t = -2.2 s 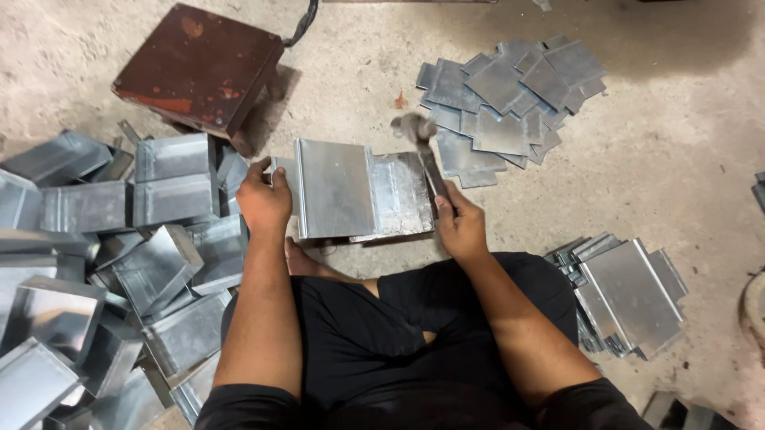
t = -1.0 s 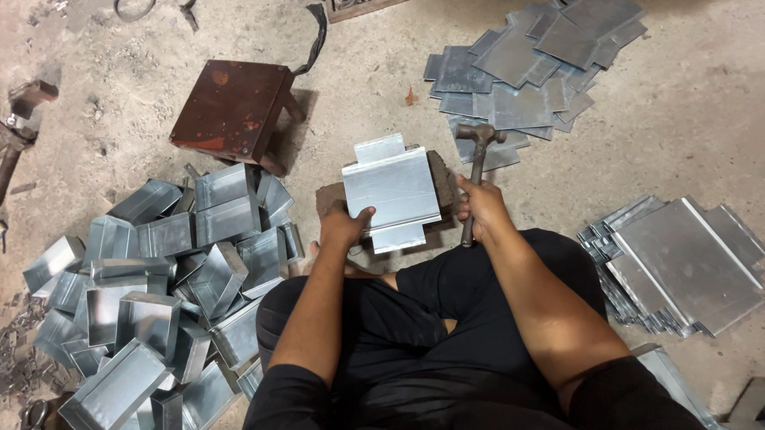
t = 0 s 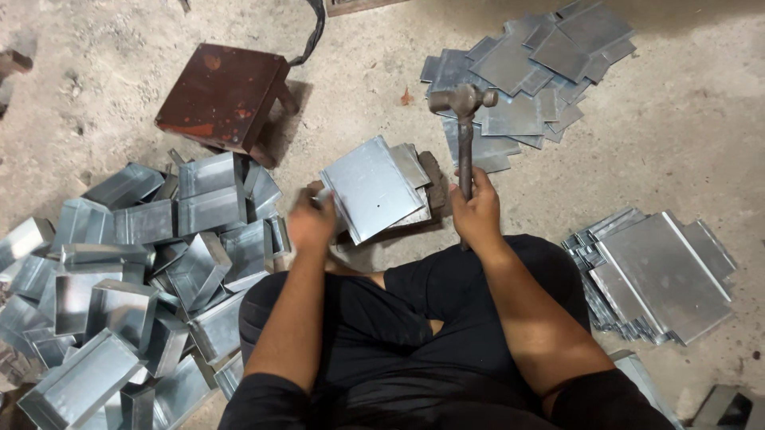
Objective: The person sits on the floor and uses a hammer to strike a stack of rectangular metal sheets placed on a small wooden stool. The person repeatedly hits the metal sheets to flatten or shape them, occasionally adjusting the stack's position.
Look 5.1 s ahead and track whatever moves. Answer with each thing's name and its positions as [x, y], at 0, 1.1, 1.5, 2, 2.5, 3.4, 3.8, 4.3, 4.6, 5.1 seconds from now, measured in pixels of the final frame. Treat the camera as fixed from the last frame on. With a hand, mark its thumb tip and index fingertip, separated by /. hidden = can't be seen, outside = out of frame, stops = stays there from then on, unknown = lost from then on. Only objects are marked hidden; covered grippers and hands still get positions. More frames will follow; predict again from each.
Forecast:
ball-peen hammer: [465, 146] [604, 233] [448, 134] [420, 193] [407, 206] [541, 121] [407, 205] [585, 252] [461, 136] [404, 190]
notched metal sheet with a small hole: [372, 189] [351, 171] [344, 168] [346, 173] [351, 174] [352, 181] stops
left hand: [338, 196]/[319, 196] [320, 167]/[298, 183] [314, 166]/[293, 182] [315, 165]/[293, 180] [318, 169]/[294, 179] [317, 173]/[296, 183] [319, 171]/[297, 184] [329, 178]/[300, 191] stops
right hand: [451, 187]/[456, 175] [587, 232]/[604, 200] [444, 190]/[453, 164] [421, 220]/[432, 197] [418, 225]/[427, 204] [502, 197]/[521, 161] [422, 224]/[429, 210] [508, 243]/[502, 209] [457, 194]/[460, 177] [417, 215]/[420, 203]

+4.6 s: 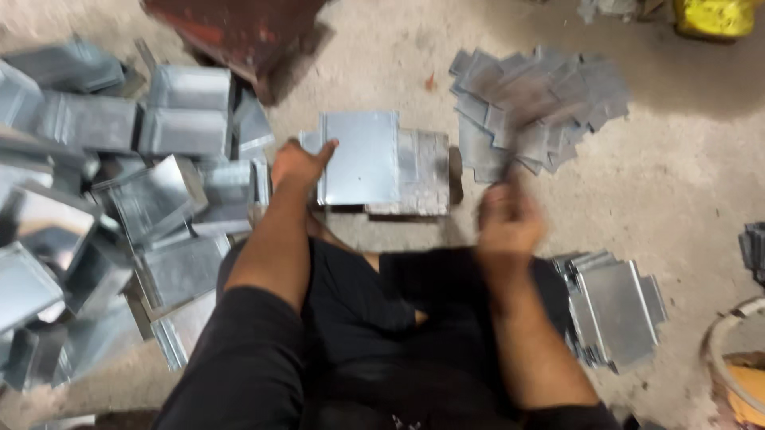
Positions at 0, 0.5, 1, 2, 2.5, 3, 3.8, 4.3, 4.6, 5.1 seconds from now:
ball-peen hammer: [514, 149] [425, 185] [465, 196] [629, 170] [463, 150] [423, 176] [488, 130] [433, 171] [601, 173] [482, 133]
notched metal sheet with a small hole: [360, 158] [357, 158] [356, 165] [354, 172] [351, 174] [353, 176] [351, 183] [350, 185] stops
left hand: [338, 147]/[298, 154] [335, 149]/[295, 155] [333, 155]/[295, 160] [328, 164]/[290, 158] [327, 164]/[289, 158] [327, 164]/[290, 159] [327, 173]/[290, 168] [325, 174]/[287, 171] [325, 175]/[289, 176] [323, 178]/[289, 192]
right hand: [494, 204]/[497, 188] [433, 214]/[436, 201] [462, 222]/[474, 199] [530, 215]/[563, 189] [457, 207]/[479, 178] [427, 208]/[440, 187] [477, 194]/[494, 166] [440, 204]/[454, 176] [512, 202]/[538, 175] [464, 196]/[484, 170]

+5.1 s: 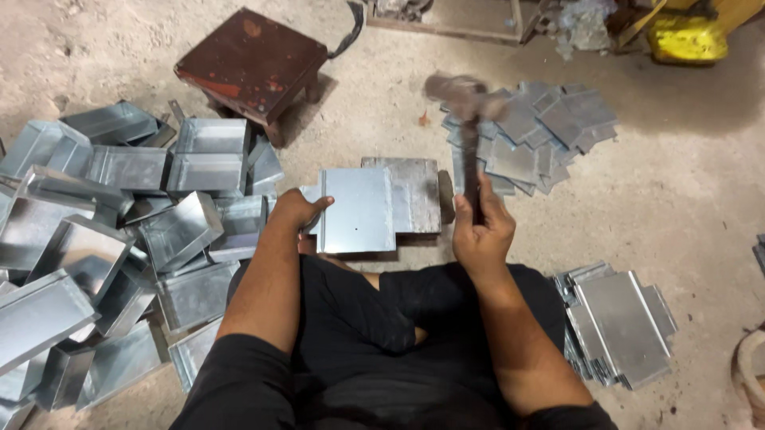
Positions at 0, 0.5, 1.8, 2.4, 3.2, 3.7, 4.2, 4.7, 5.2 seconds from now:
ball-peen hammer: [469, 146] [422, 163] [496, 184] [445, 212] [459, 220] [475, 231] [495, 198] [461, 218] [663, 287]
notched metal sheet with a small hole: [356, 209] [357, 209] [356, 207] [352, 205] [407, 203] [392, 207] [364, 193] [359, 183] [359, 185]
left hand: [333, 201]/[304, 215] [332, 202]/[299, 211] [327, 190]/[293, 193] [307, 188]/[296, 186] [424, 157]/[414, 142] [358, 199]/[332, 187] [320, 184]/[305, 189] [324, 175]/[296, 180] [325, 176]/[300, 181]
right hand: [458, 204]/[475, 179] [429, 209]/[437, 186] [488, 227]/[505, 204] [447, 243]/[451, 233] [452, 234]/[452, 237] [468, 234]/[468, 238] [484, 257]/[503, 231] [458, 256]/[464, 241] [532, 247]/[548, 251]

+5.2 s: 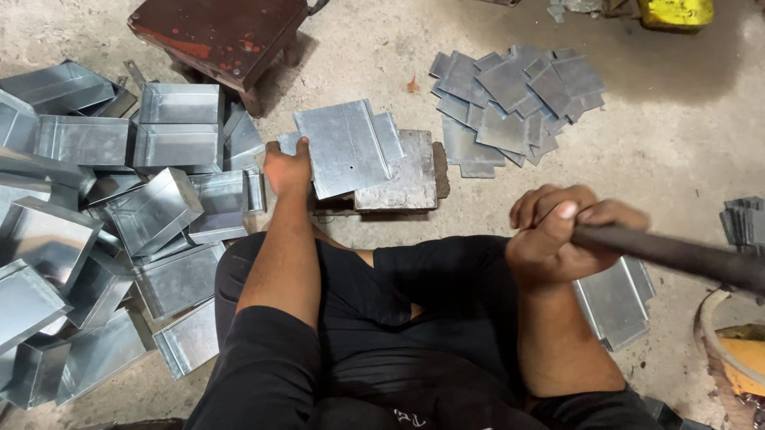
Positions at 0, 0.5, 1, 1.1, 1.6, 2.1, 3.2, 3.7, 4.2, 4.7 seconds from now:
ball-peen hammer: [669, 251] [537, 130] [430, 171] [475, 135] [409, 195] [652, 279] [521, 128] [412, 175] [669, 276] [664, 132]
left hand: [305, 138]/[276, 143] [302, 138]/[271, 143] [304, 138]/[271, 143] [305, 140]/[273, 145] [307, 139]/[275, 144] [309, 139]/[278, 144] [316, 139]/[283, 143] [317, 138]/[284, 143] [320, 139]/[286, 144] [323, 143]/[290, 147]
right hand: [536, 213]/[553, 216] [516, 204]/[498, 204] [437, 220]/[440, 226] [469, 204]/[466, 211] [429, 223]/[434, 223] [529, 253]/[515, 225] [500, 201]/[490, 215] [429, 215]/[432, 215] [559, 242]/[549, 216] [551, 194]/[541, 182]

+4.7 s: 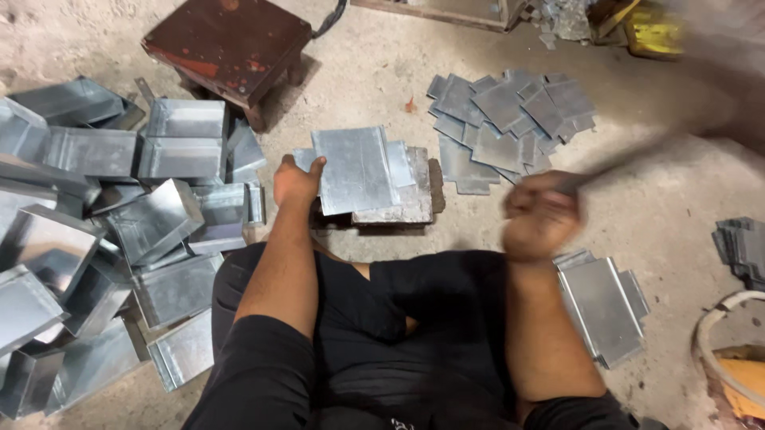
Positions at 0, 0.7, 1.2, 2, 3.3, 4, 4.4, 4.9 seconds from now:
ball-peen hammer: [639, 149] [643, 149] [426, 158] [475, 133] [417, 161] [415, 171] [683, 202] [463, 131]
notched metal sheet with a small hole: [354, 170] [353, 169] [354, 171] [358, 183] [355, 181] [357, 182] [355, 188] [356, 193]
right hand: [539, 208]/[529, 197] [549, 197]/[534, 189] [435, 206]/[439, 206] [465, 194]/[468, 195] [422, 205]/[430, 203] [425, 211]/[431, 212] [547, 189]/[544, 186] [457, 193]/[458, 191]

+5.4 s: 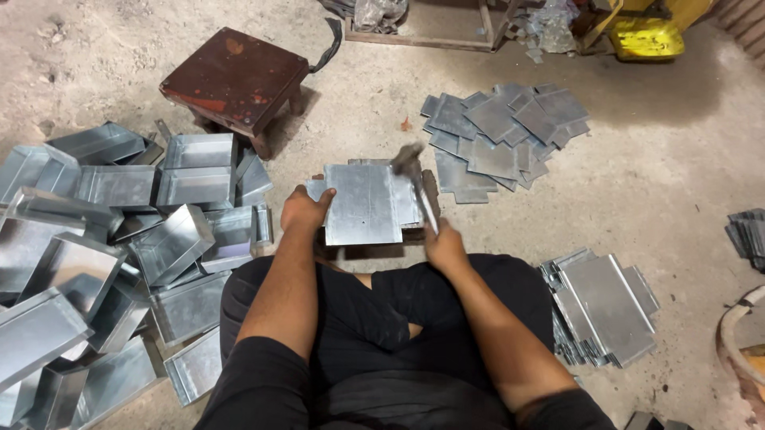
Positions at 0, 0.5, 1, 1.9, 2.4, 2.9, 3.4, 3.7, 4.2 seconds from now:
ball-peen hammer: [420, 189] [587, 172] [440, 189] [434, 168] [423, 193] [431, 175] [460, 167] [439, 157] [434, 171]
notched metal sheet with a small hole: [362, 204] [362, 205] [361, 201] [352, 195] [347, 197] [347, 193] stops
left hand: [335, 191]/[306, 194] [336, 190]/[307, 195] [330, 185]/[304, 190] [311, 176]/[293, 179] [304, 177]/[289, 179] [305, 174]/[293, 179] [302, 172]/[291, 176] [300, 168]/[289, 173] [294, 167]/[283, 173]
right hand: [428, 221]/[433, 223] [482, 189]/[483, 187] [441, 211]/[440, 223] [437, 218]/[436, 217] [426, 202]/[436, 178] [433, 199]/[443, 171] [444, 197]/[453, 175] [442, 201]/[452, 177] [437, 203]/[448, 183]

